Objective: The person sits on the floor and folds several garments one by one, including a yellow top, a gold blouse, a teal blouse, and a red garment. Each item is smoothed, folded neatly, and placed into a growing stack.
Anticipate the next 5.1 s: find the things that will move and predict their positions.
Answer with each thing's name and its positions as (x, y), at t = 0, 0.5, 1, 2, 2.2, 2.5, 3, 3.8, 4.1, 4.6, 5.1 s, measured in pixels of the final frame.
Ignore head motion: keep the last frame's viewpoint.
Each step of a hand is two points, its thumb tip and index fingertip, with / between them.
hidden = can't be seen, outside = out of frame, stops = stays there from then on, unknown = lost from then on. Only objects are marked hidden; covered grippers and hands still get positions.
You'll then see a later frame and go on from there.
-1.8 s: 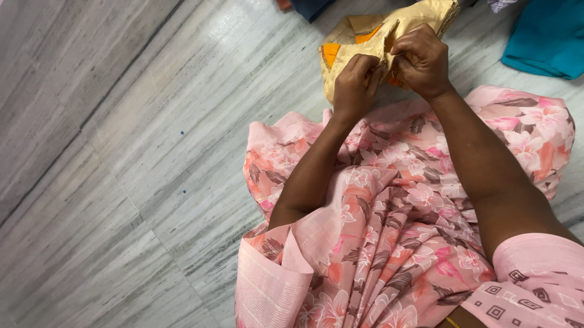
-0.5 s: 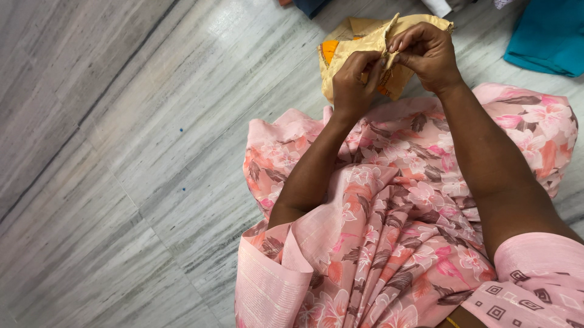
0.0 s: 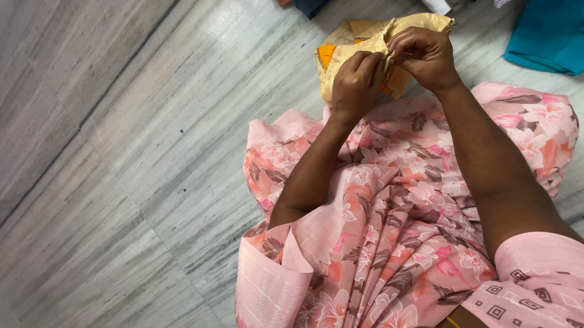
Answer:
left hand: (383, 64)/(381, 55) (378, 67)/(376, 68) (374, 69)/(372, 69) (375, 65)/(373, 62) (376, 63)/(372, 63) (376, 62)/(372, 63) (378, 63)/(376, 62) (375, 65)/(375, 62) (375, 66)/(375, 65) (378, 68)/(378, 62) (373, 64)/(381, 50)
right hand: (389, 60)/(396, 55) (390, 58)/(390, 54) (384, 61)/(382, 55) (382, 63)/(383, 56) (385, 61)/(385, 57) (394, 64)/(386, 59) (395, 63)/(387, 60) (386, 59)/(386, 55) stops

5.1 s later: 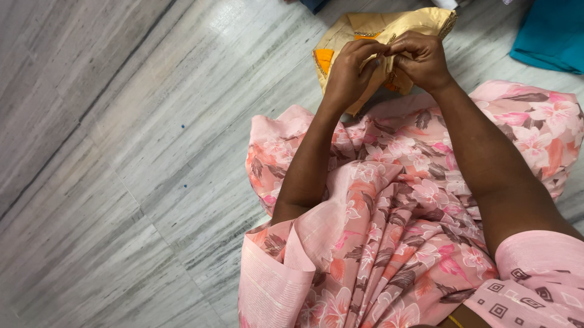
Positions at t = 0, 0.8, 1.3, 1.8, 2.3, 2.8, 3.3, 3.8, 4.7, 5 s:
gold blouse with orange lining: (381, 53) (375, 56) (370, 57) (364, 60) (368, 65) (376, 81) stops
left hand: (376, 61)/(384, 47) (390, 68)/(386, 60) (384, 64)/(384, 56) (353, 39)/(350, 33) (320, 31)/(317, 28) (366, 60)/(371, 50) (367, 66)/(378, 52) (369, 74)/(381, 50) (374, 74)/(375, 55) (374, 68)/(375, 64)
right hand: (392, 57)/(388, 52) (395, 53)/(392, 46) (383, 56)/(393, 40) (380, 64)/(378, 58) (452, 25)/(451, 22) (395, 71)/(387, 64) (393, 64)/(392, 62) (392, 62)/(394, 59) (392, 68)/(395, 63) (395, 68)/(396, 62)

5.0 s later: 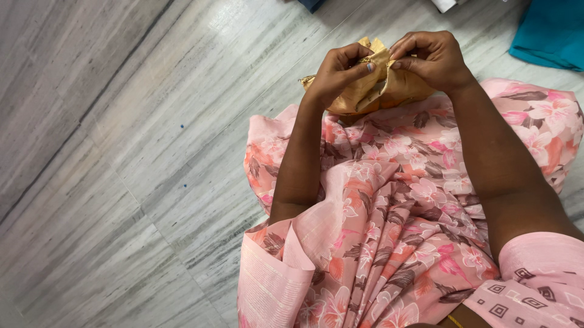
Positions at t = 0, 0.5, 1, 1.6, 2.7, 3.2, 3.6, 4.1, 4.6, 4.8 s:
left hand: (374, 66)/(375, 61) (363, 54)/(369, 54) (364, 55)/(368, 54) (373, 66)/(374, 58) (375, 64)/(373, 65) (379, 69)/(374, 59) (368, 65)/(364, 64) (365, 59)/(367, 63) stops
right hand: (395, 66)/(396, 60) (401, 62)/(404, 56) (395, 66)/(392, 61) (386, 65)/(386, 61) (388, 62)/(393, 60) (388, 56)/(394, 54) (390, 53)/(397, 45) (379, 62)/(380, 54) (378, 65)/(376, 58) (379, 66)/(376, 59)

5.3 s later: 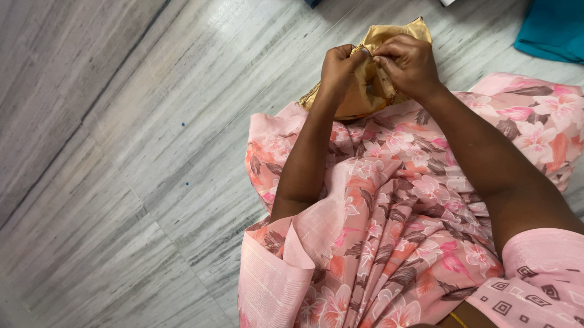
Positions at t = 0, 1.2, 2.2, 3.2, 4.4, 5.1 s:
left hand: (366, 52)/(368, 60) (377, 61)/(374, 60) (374, 62)/(374, 58) (382, 63)/(377, 69) (371, 53)/(372, 57) (375, 57)/(369, 59)
right hand: (377, 60)/(376, 53) (385, 51)/(385, 43) (393, 49)/(393, 28) (403, 38)/(409, 38) (380, 53)/(382, 45) (380, 53)/(383, 47)

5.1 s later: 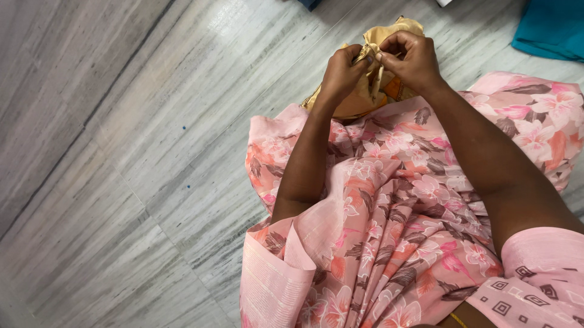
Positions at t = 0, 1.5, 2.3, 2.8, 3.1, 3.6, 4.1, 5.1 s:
left hand: (373, 58)/(368, 60) (363, 54)/(366, 55) (365, 54)/(369, 55) (372, 53)/(376, 56) (373, 56)/(376, 55) (369, 56)/(373, 55) (366, 55)/(372, 52) (362, 52)/(360, 44)

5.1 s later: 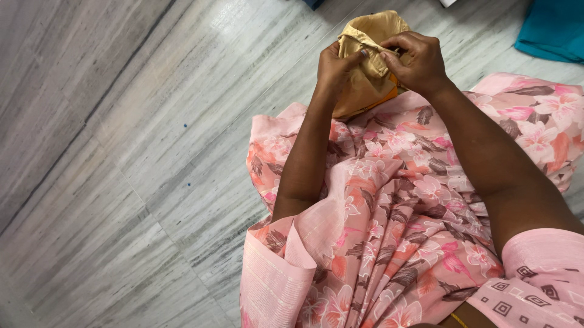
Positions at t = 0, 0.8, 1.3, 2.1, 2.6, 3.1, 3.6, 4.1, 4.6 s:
right hand: (383, 54)/(385, 47) (381, 58)/(379, 54) (379, 58)/(379, 54) (384, 50)/(386, 40) (387, 50)/(385, 40) (384, 52)/(383, 44) (386, 50)/(383, 47) (386, 56)/(380, 51) (393, 43)/(389, 39)

